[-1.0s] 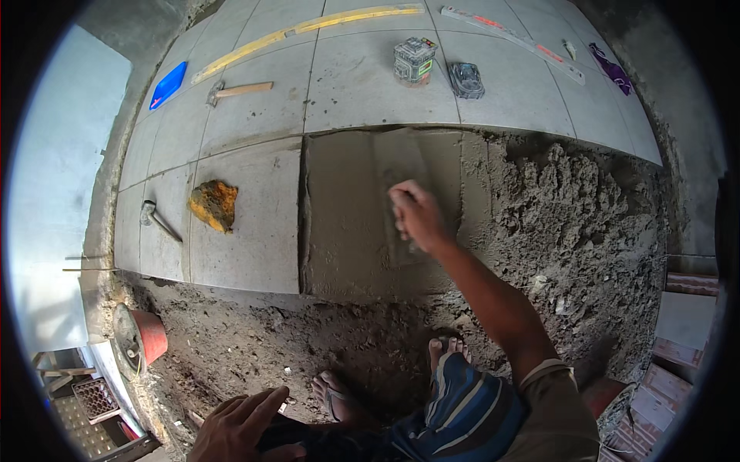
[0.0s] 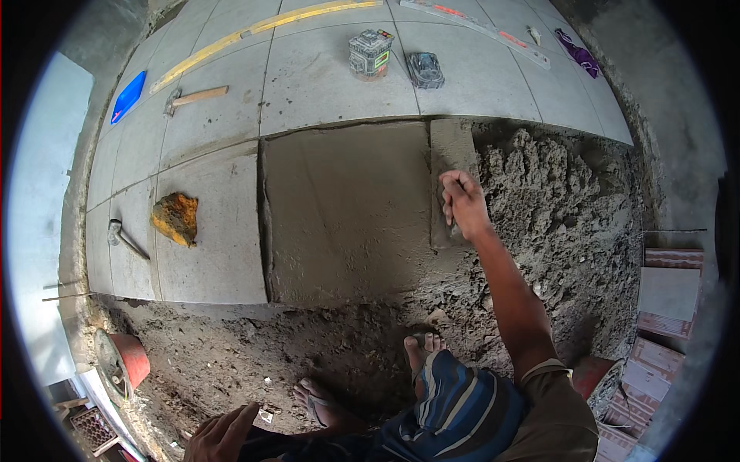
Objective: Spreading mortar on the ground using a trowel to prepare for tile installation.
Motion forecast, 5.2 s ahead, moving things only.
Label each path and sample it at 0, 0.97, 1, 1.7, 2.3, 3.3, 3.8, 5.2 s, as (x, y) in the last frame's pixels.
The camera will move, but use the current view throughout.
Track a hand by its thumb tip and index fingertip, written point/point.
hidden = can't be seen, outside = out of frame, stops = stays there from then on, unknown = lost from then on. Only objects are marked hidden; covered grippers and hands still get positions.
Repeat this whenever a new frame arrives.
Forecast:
rectangular mortar trowel: (453, 184) (430, 195) (414, 200) (289, 213) (305, 193) (385, 218) (325, 231) (425, 216)
left hand: outside/(247, 404) (309, 457)/(282, 408) (312, 458)/(285, 408) outside/(308, 460) outside/(291, 459) outside/(308, 441) outside/(320, 441) outside/(269, 404)
right hand: (444, 180)/(437, 182) (435, 196)/(429, 196) (414, 201)/(408, 202) (278, 207)/(275, 211) (292, 188)/(290, 192) (385, 213)/(378, 214) (304, 237)/(302, 239) (430, 238)/(431, 222)

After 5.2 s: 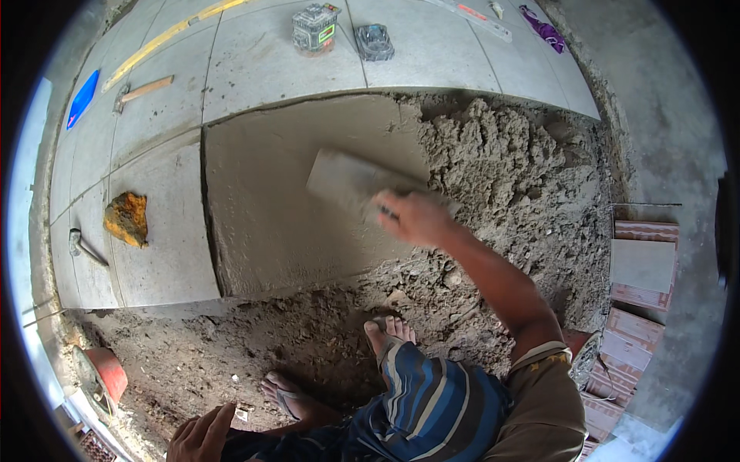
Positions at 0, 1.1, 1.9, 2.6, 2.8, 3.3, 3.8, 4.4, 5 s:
rectangular mortar trowel: (376, 193) (333, 203) (344, 173) (297, 192) (332, 169) (371, 184) (431, 174) (428, 162) (340, 199)
right hand: (382, 215)/(383, 198) (323, 219)/(334, 207) (347, 173)/(359, 171) (283, 201)/(295, 196) (331, 180)/(343, 173) (375, 187)/(386, 172) (430, 174)/(439, 168) (427, 167)/(437, 158) (345, 225)/(343, 207)

